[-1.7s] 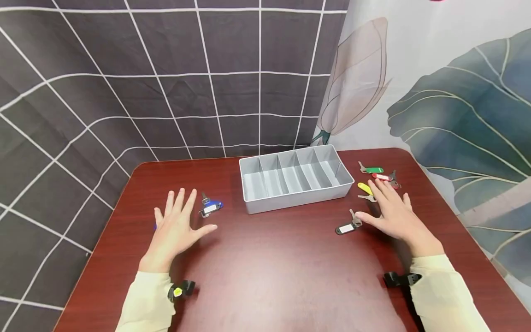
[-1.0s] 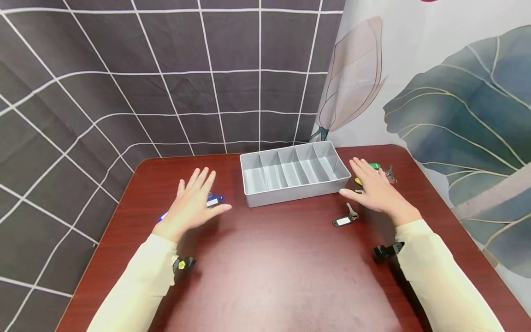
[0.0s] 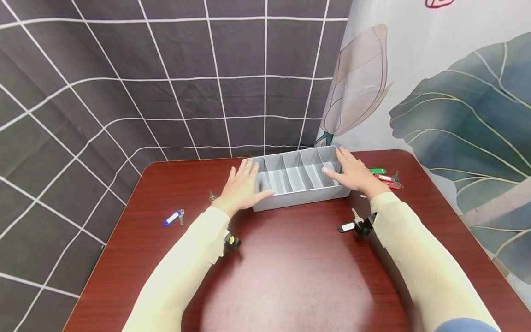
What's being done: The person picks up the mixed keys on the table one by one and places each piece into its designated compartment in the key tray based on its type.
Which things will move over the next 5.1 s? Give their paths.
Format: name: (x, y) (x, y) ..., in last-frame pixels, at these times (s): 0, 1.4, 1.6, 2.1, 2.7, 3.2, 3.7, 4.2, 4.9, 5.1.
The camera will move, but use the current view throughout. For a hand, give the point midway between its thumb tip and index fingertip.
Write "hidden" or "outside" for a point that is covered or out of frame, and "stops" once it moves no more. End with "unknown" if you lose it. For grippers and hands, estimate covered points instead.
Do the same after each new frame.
gray five-compartment tray: (297, 177) (293, 179) (291, 181) (287, 186) (287, 197) (285, 208) (284, 215) (284, 219) stops

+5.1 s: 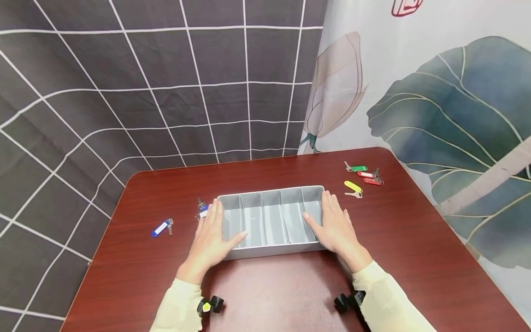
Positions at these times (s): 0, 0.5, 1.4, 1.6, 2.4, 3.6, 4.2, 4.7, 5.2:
key with black tag: (337, 225) (337, 225) (337, 225) (337, 225) (337, 225) (342, 224) (341, 220) (342, 214) (344, 207)

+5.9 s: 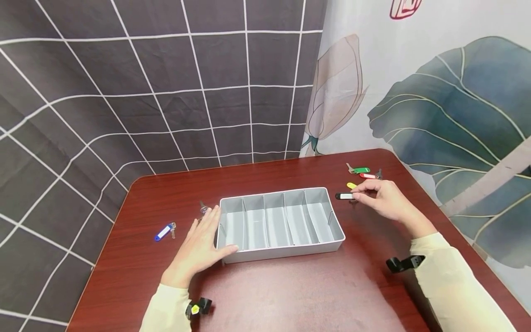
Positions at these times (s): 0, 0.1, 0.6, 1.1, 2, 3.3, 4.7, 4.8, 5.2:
key with black tag: (346, 196) (343, 193) (327, 188) (317, 194) (319, 197) (315, 207) stops
right hand: (357, 197) (355, 195) (339, 189) (328, 194) (329, 197) (374, 185) (366, 191) stops

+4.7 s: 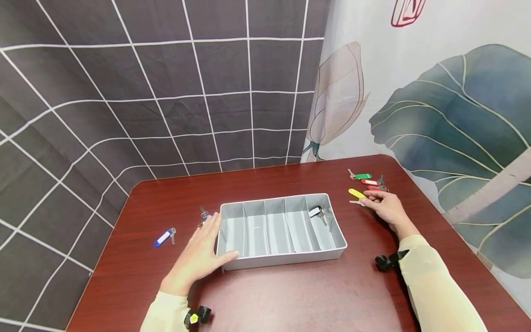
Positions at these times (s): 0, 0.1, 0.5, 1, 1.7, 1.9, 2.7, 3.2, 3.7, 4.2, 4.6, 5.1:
key with yellow tag: (357, 194) (357, 194) (357, 194) (357, 194) (355, 194) (356, 194) (355, 195) (357, 194) (359, 192) (357, 189) (353, 185) (346, 182)
right hand: (367, 197) (367, 197) (367, 197) (368, 198) (366, 198) (366, 200) (367, 198) (369, 196) (372, 194) (370, 189) (367, 185) (359, 182)

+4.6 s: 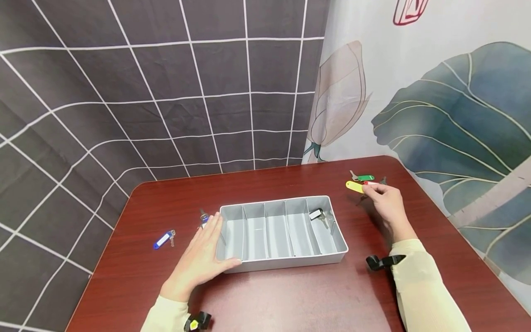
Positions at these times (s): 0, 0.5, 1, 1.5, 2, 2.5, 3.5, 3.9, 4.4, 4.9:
key with yellow tag: (355, 187) (347, 184) (328, 188) (313, 195) (299, 202) (297, 206) (295, 213) stops
right hand: (369, 187) (360, 184) (342, 188) (328, 195) (313, 202) (310, 206) (311, 208) (310, 206) (334, 195) (364, 181)

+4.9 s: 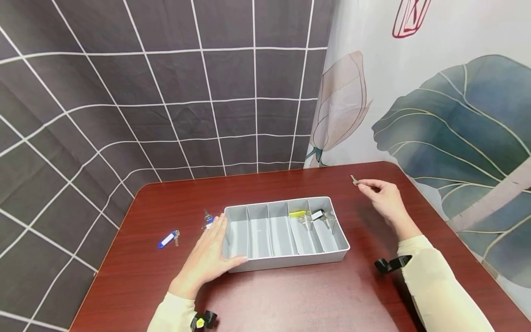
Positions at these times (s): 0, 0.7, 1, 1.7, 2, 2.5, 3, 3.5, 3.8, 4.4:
key with green tag: (358, 182) (358, 182) (358, 182) (364, 182) (361, 182) (356, 184) (352, 189) (349, 195) (349, 199) (352, 213)
right hand: (364, 184) (381, 179) (378, 182) (370, 183) (367, 182) (361, 185) (356, 190) (354, 195) (353, 200) (356, 215)

